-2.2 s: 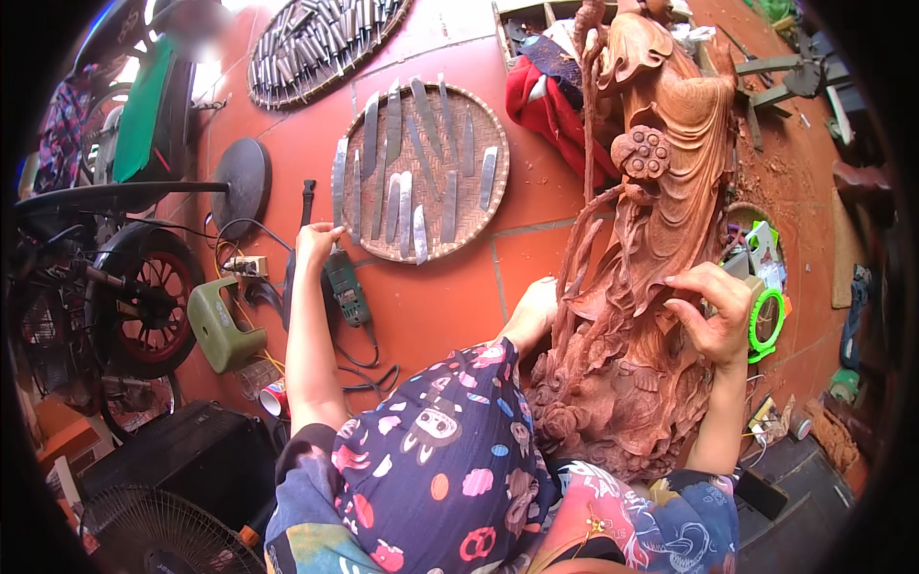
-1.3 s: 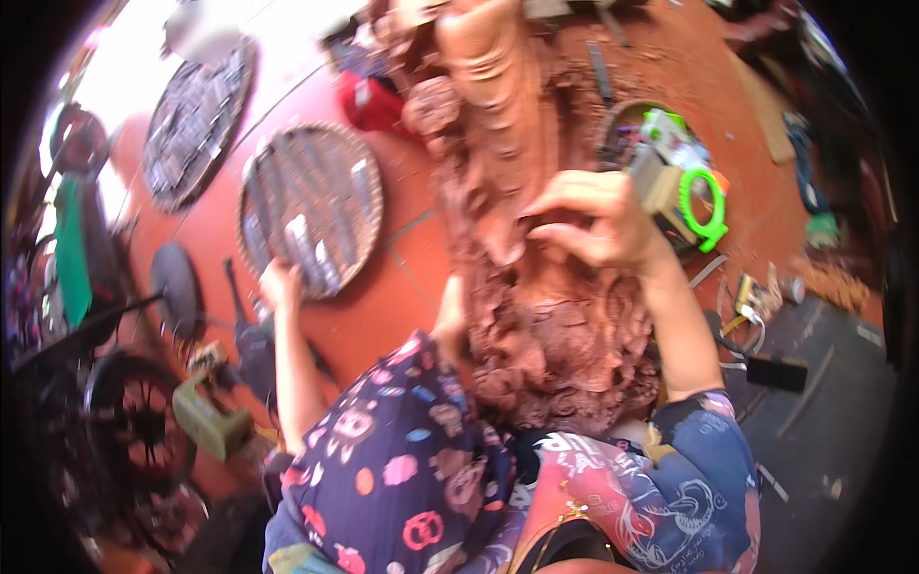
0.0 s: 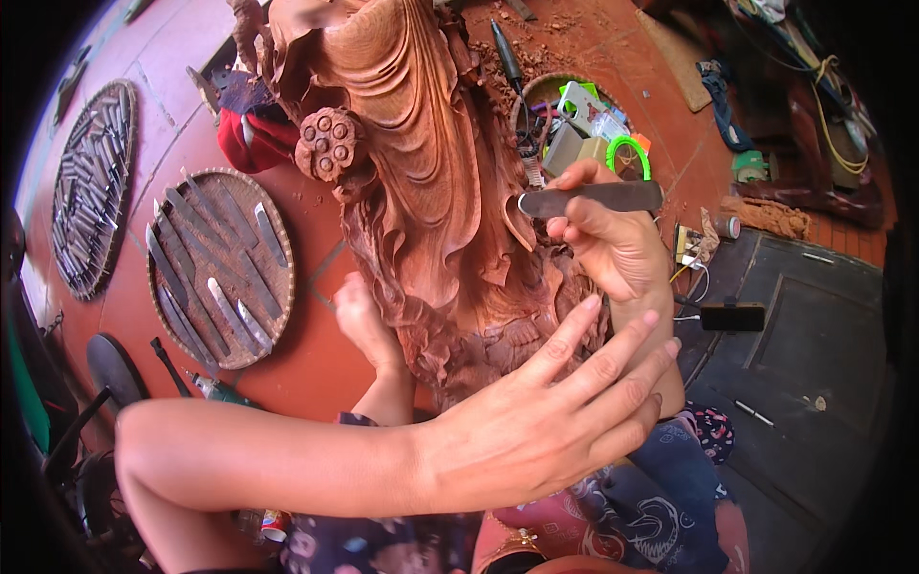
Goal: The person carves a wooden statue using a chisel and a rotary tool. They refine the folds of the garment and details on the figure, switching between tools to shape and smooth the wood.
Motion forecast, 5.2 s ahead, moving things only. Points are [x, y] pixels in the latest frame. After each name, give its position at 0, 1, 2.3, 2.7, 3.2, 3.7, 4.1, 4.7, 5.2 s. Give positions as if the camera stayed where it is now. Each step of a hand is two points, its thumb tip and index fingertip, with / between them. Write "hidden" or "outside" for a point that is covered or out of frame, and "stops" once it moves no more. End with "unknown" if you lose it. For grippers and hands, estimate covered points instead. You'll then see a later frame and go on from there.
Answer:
flat steel carving blade: [592, 199] [564, 224] [540, 225] [546, 213] [547, 214] [537, 219] [555, 209] [560, 209] [562, 191]
left hand: [595, 444]/[629, 396] [597, 388]/[631, 288] [585, 384]/[604, 282] unknown
right hand: [578, 196]/[559, 175] [498, 214]/[509, 201] [500, 216]/[494, 210] [500, 215]/[492, 211] [500, 218]/[496, 217] [476, 225]/[483, 214] [481, 214]/[492, 211] [489, 234]/[488, 218] [492, 216]/[503, 201]

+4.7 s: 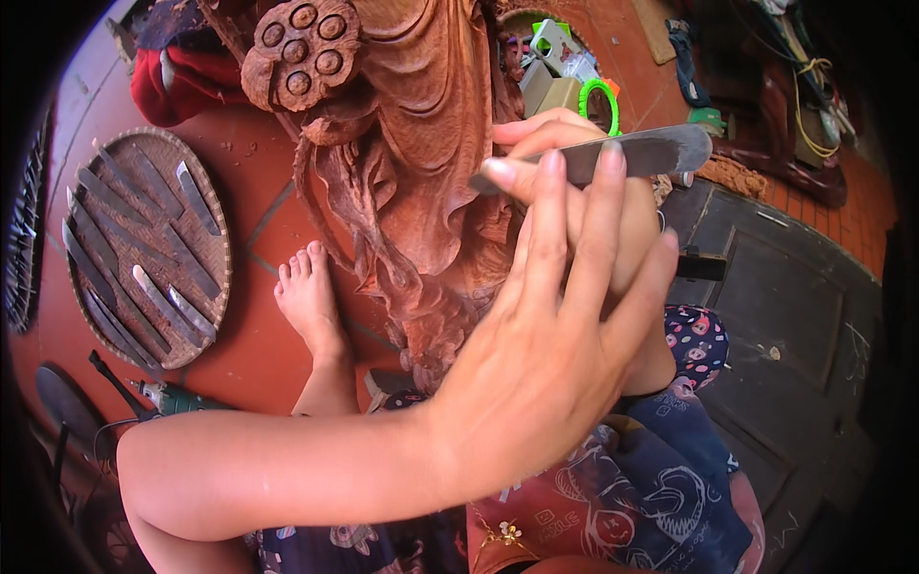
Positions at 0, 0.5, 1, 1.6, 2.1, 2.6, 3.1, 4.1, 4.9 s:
flat steel carving blade: [590, 162] [589, 142] [586, 145] [608, 148] [589, 151] [578, 163] [592, 159] [588, 144] [629, 154]
left hand: [600, 339]/[650, 233] [612, 336]/[655, 219] [625, 343]/[656, 219] [640, 355]/[670, 214] [630, 353]/[652, 210] [627, 355]/[646, 221] [632, 340]/[652, 214] [629, 337]/[647, 207] [585, 381]/[627, 303]
right hand: [496, 183]/[493, 163] [492, 160]/[502, 143] [492, 169]/[505, 151] [519, 151]/[521, 140] [513, 163]/[509, 157] [483, 176]/[497, 163] [491, 179]/[500, 172] [507, 164]/[507, 152] [556, 147]/[545, 146]

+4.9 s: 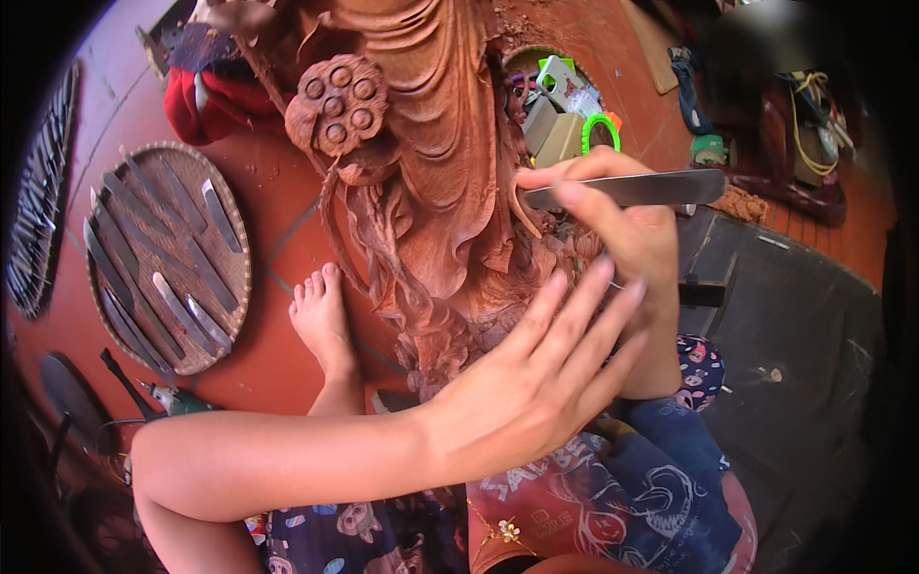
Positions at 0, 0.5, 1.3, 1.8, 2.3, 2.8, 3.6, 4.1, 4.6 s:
flat steel carving blade: [625, 191] [624, 252] [655, 240] [603, 203] [571, 194] [578, 192] [574, 192] [569, 201] [578, 199]
left hand: [582, 400]/[622, 327] [470, 419]/[481, 364] [506, 418]/[525, 370] [647, 388]/[669, 324] [600, 330]/[636, 247] [607, 329]/[641, 238] [600, 334]/[637, 252] [600, 346]/[636, 255] [608, 345]/[643, 256]
right hand: [559, 185]/[550, 184] [615, 223]/[602, 206] [664, 217]/[635, 193] [523, 210]/[535, 189] [492, 210]/[501, 166] [502, 207]/[505, 180] [495, 211]/[499, 204] [496, 217]/[500, 209] [493, 221]/[492, 206]

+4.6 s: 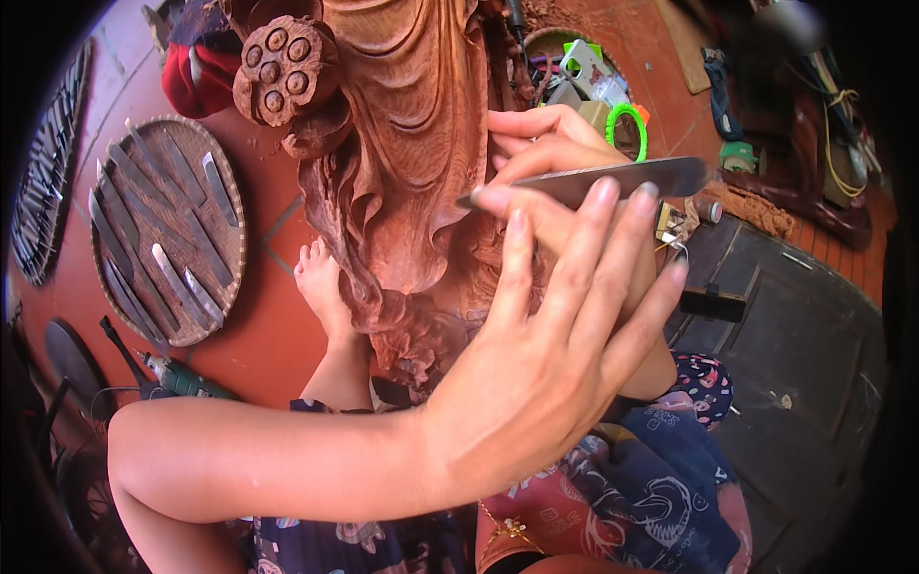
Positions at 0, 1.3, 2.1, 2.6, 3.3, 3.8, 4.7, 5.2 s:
flat steel carving blade: [583, 185] [595, 137] [590, 146] [580, 153] [591, 130] [585, 142] [591, 150] [591, 180]
left hand: [607, 358]/[656, 257] [621, 330]/[668, 220] [620, 336]/[659, 221] [625, 344]/[656, 217] [632, 328]/[667, 196] [624, 333]/[663, 212] unknown
right hand: [483, 204]/[482, 188] [512, 180]/[482, 150] [497, 172]/[509, 159] [490, 154]/[510, 127] [495, 157]/[509, 151] [495, 164]/[513, 158] [497, 180]/[505, 168] [495, 190]/[502, 172]

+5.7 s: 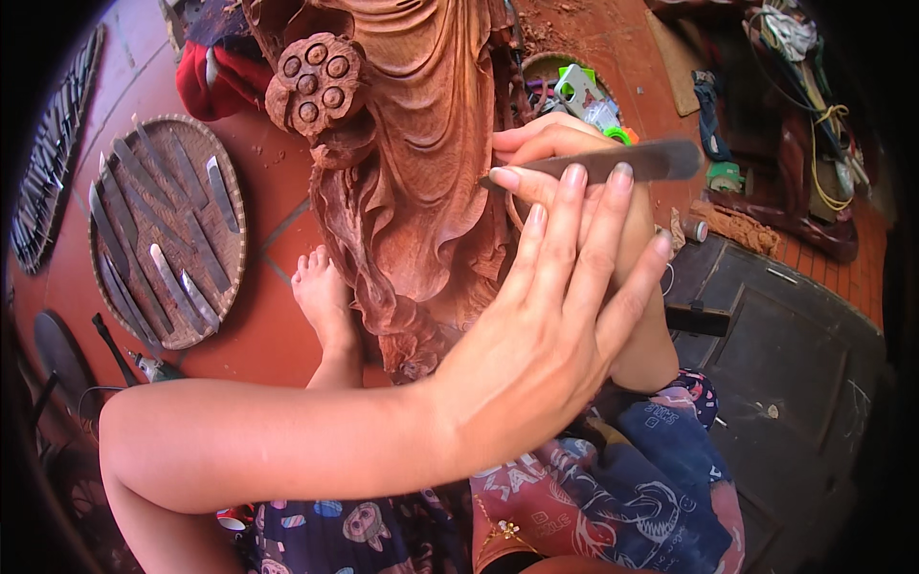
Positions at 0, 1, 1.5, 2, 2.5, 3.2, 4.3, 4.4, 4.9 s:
flat steel carving blade: [593, 166] [582, 167] [591, 159] [594, 143] [589, 142] [775, 163] [801, 291] [790, 291] [759, 277]
black waist pouch with strap: hidden hidden hidden hidden hidden [161, 510] [161, 380] [161, 383] [197, 421]
left hand: [599, 343]/[642, 244] [621, 366]/[657, 234] [625, 369]/[657, 224] [624, 358]/[651, 207] [627, 355]/[649, 199] [168, 421]/[153, 371] [195, 355]/[139, 358] [197, 362]/[140, 360] [231, 396]/[181, 396]
right hand: [488, 201]/[501, 178] [485, 195]/[505, 173] [487, 188]/[504, 163] [494, 182]/[512, 164] [496, 171]/[512, 158] [715, 125]/[708, 115] [744, 248]/[732, 224] [736, 249]/[724, 225] [690, 244]/[677, 225]

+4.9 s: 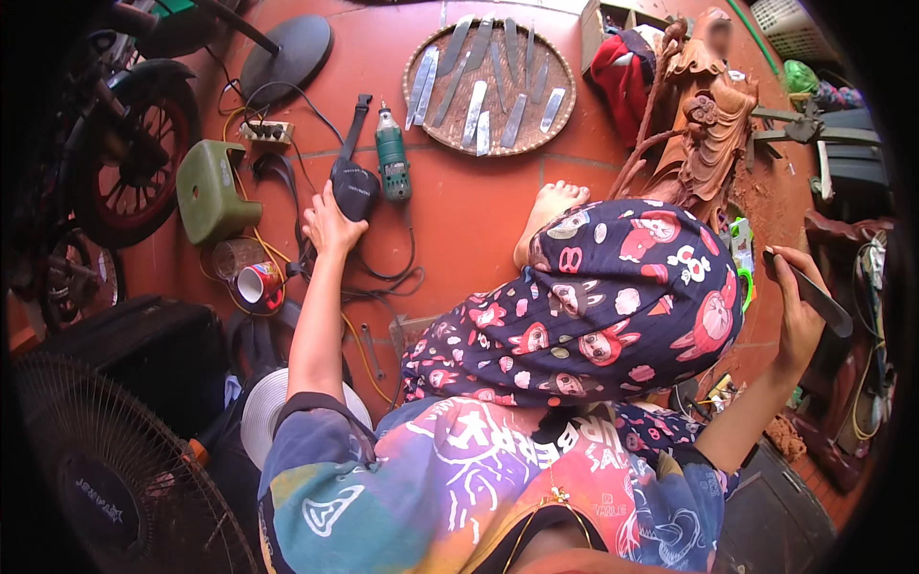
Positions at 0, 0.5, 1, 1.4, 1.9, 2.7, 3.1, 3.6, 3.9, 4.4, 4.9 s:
flat steel carving blade: [811, 293] [804, 285] [803, 292] [825, 300] [823, 319] [798, 289] [817, 281] [838, 260] [823, 254] [789, 254] [774, 257]
black waist pouch with strap: [353, 188] [391, 257] [393, 257] [376, 261] [376, 261] [376, 261] [367, 265] [385, 269] [386, 273] [293, 314] hidden
left hand: [360, 226]/[327, 182] [404, 287]/[378, 235] [411, 280]/[374, 233] [328, 209]/[331, 203] [430, 52]/[432, 33] [312, 241]/[309, 239] [329, 249]/[340, 265] [387, 292]/[368, 261] [389, 307]/[370, 267] [291, 313]/[276, 270] [314, 302]/[307, 245]
right hand: [780, 261]/[776, 250] [769, 255]/[765, 244] [771, 261]/[768, 249] [800, 267]/[794, 252] [802, 283]/[802, 275] [783, 266]/[780, 247] [793, 255]/[785, 240] [801, 237]/[794, 213] [772, 240]/[772, 207] [760, 225]/[754, 213] [748, 230]/[742, 222]

